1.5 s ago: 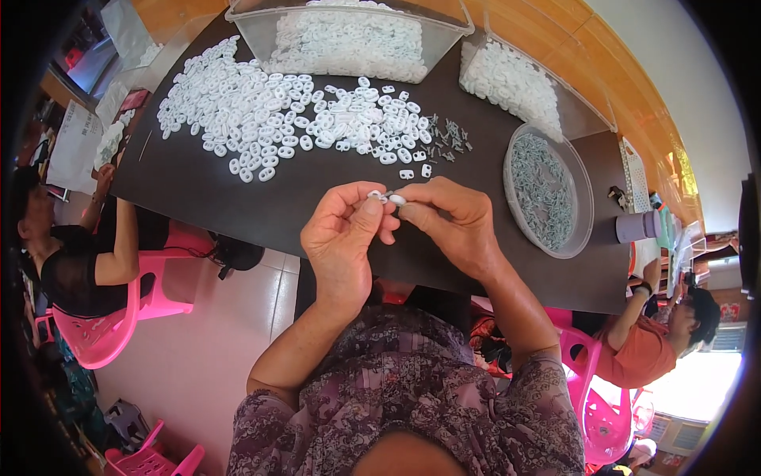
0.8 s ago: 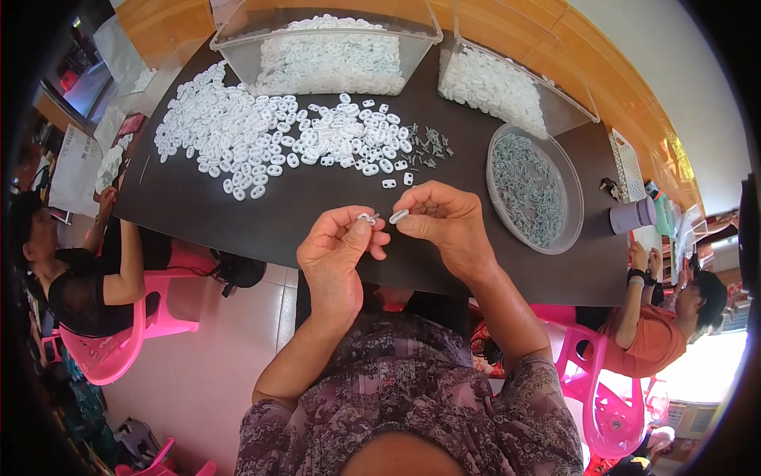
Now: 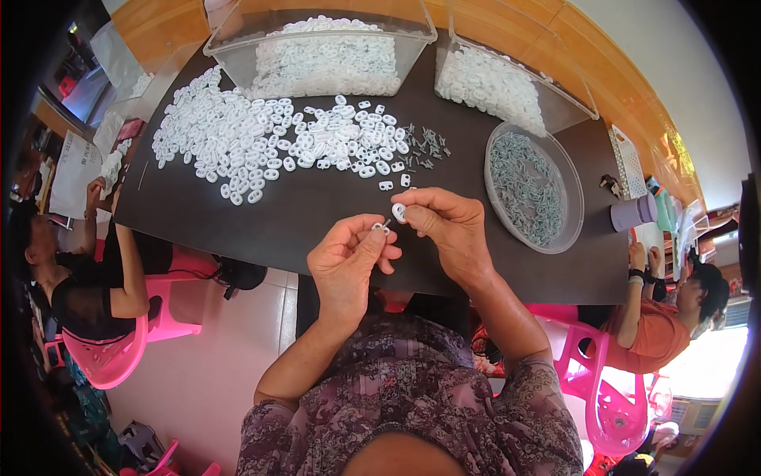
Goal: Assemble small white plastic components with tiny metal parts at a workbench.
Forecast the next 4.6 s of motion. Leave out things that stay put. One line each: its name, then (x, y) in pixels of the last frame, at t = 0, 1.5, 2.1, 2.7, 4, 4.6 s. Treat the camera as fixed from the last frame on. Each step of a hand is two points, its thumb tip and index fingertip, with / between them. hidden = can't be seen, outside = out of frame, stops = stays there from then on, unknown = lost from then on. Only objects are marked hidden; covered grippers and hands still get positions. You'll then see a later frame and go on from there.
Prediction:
small white two-hole plastic insert: (379, 228) (381, 227) (383, 224) (390, 231) (378, 245) (383, 250)
white oval plastic shell: (400, 213) (392, 216) (389, 218) (392, 223) (378, 237) (384, 245)
left hand: (378, 230)/(380, 218) (384, 231)/(380, 209) (383, 226)/(381, 204) (379, 229)/(382, 209) (363, 243)/(370, 227) (374, 253)/(372, 237)
right hand: (408, 213)/(399, 200) (403, 218)/(397, 208) (398, 230)/(392, 215) (398, 239)/(397, 214) (378, 247)/(387, 225) (379, 248)/(387, 233)

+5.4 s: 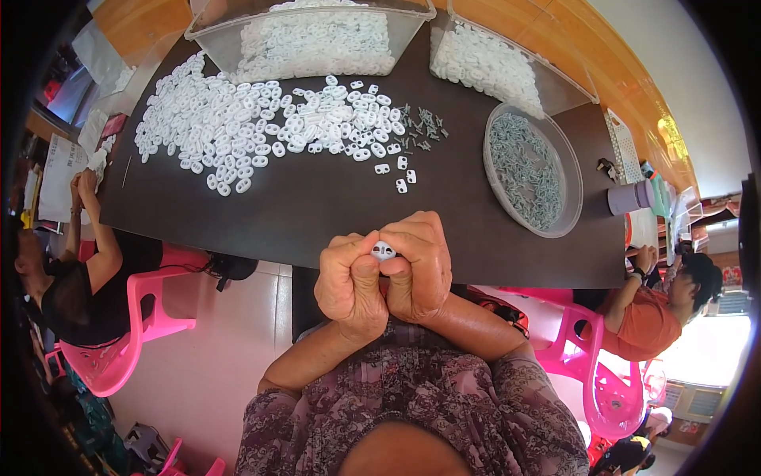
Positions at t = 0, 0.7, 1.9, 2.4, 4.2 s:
small white two-hole plastic insert: (382, 169) hidden (367, 194) (374, 199) (372, 215)
tiny gray metal pin: hidden hidden hidden (398, 188) (383, 215)
left hand: (371, 260)/(370, 239) (373, 179)/(379, 172) (366, 196)/(365, 197) (368, 195)/(371, 193) (377, 218)/(379, 210)
right hand: (376, 259)/(385, 235) (519, 57)/(519, 54) (414, 153)/(416, 153) (408, 191)/(410, 186) (391, 217)/(390, 204)

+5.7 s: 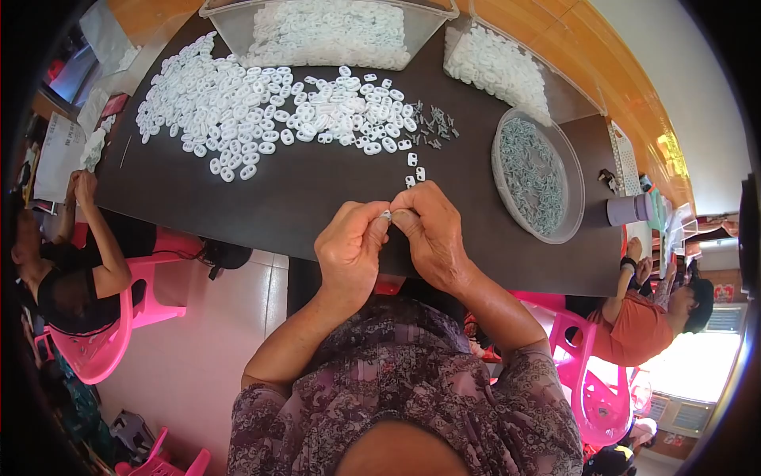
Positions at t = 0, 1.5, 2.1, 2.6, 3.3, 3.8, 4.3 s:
small white two-hole plastic insert: (385, 214) (376, 208) (374, 205) (371, 203) (375, 214) stops
white oval plastic shell: (389, 144) (389, 144) (389, 146) (403, 167) (397, 199) (391, 200) (389, 201)
left hand: (387, 218)/(388, 207) (376, 212)/(379, 201) (373, 209)/(374, 195) (372, 207)/(373, 196) (376, 218)/(376, 204) (380, 216)/(380, 206) unknown
right hand: (398, 212)/(400, 209) (398, 201)/(396, 196) (394, 150)/(401, 149) (406, 172)/(408, 161) (405, 202)/(400, 189) (400, 203)/(395, 190) (397, 206)/(393, 190)

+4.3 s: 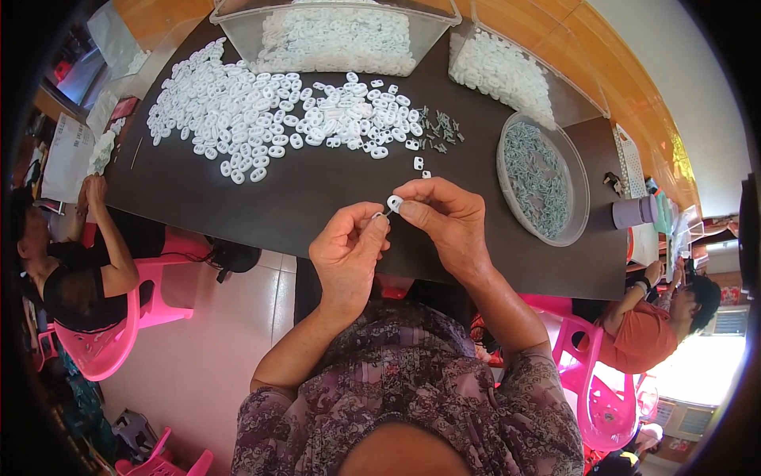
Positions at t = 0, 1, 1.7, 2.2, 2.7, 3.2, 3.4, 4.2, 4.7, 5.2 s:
small white two-hole plastic insert: (380, 215) (378, 215) (381, 216) (388, 221) (389, 220) (390, 224) (391, 226) (389, 228) stops
white oval plastic shell: (395, 203) (389, 208) (385, 210) (390, 213) (391, 212) (390, 216) (391, 219) (389, 221) stops
right hand: (403, 208)/(399, 193) (401, 212)/(394, 199) (396, 222)/(390, 201) (396, 225)/(394, 200) (396, 227)/(395, 197) (396, 225)/(396, 199) (397, 227)/(397, 202) (396, 223)/(397, 206) (386, 234)/(394, 211) (391, 232)/(393, 209)

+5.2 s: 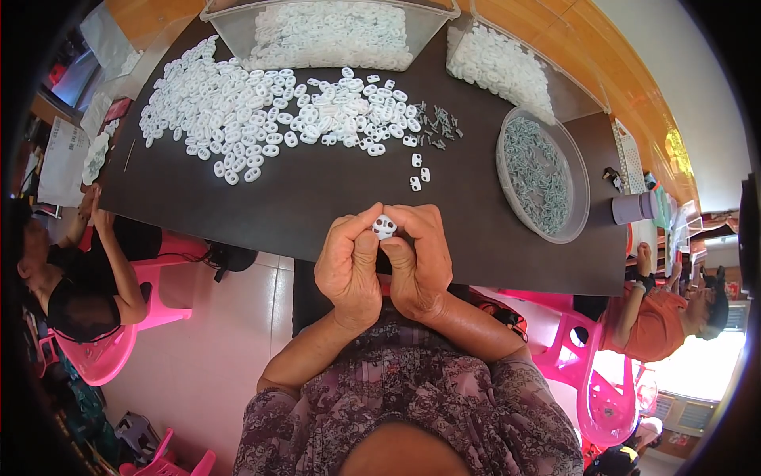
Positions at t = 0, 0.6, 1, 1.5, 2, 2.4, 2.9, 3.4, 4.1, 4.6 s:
small white two-hole plastic insert: (415, 183) (415, 183) (415, 183) (415, 183) (415, 183) (415, 183) (415, 183) (402, 186) (383, 190) (375, 197)
left hand: (371, 232)/(375, 208) (368, 236)/(370, 212) (369, 235)/(370, 216) (367, 235)/(369, 217) (364, 233)/(369, 217) (369, 225)/(374, 204) (363, 167)/(373, 155) (405, 188)/(407, 182) (379, 189)/(381, 182) (377, 199)/(378, 194)
right hand: (390, 232)/(392, 209) (382, 235)/(388, 210) (381, 235)/(387, 215) (375, 239)/(386, 216) (379, 236)/(384, 220) (402, 220)/(402, 204) (538, 42)/(538, 34) (520, 39)/(517, 32) (399, 201)/(396, 193) (393, 203)/(389, 197)

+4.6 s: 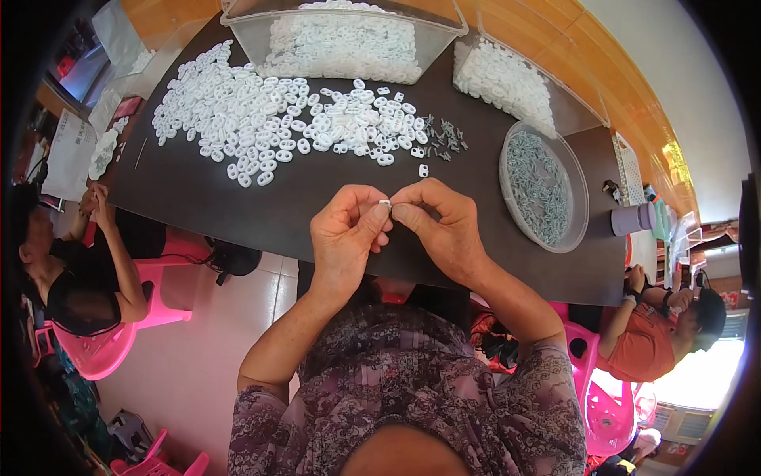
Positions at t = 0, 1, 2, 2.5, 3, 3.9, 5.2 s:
small white two-hole plastic insert: (384, 203) (378, 208) (379, 213) (380, 215) (382, 215) (386, 216) (385, 223)
right hand: (400, 210)/(397, 204) (407, 152)/(403, 146) (432, 158)/(425, 152) (427, 149)/(425, 145) (424, 147)/(426, 147) (405, 222)/(403, 212) (399, 230)/(398, 217)

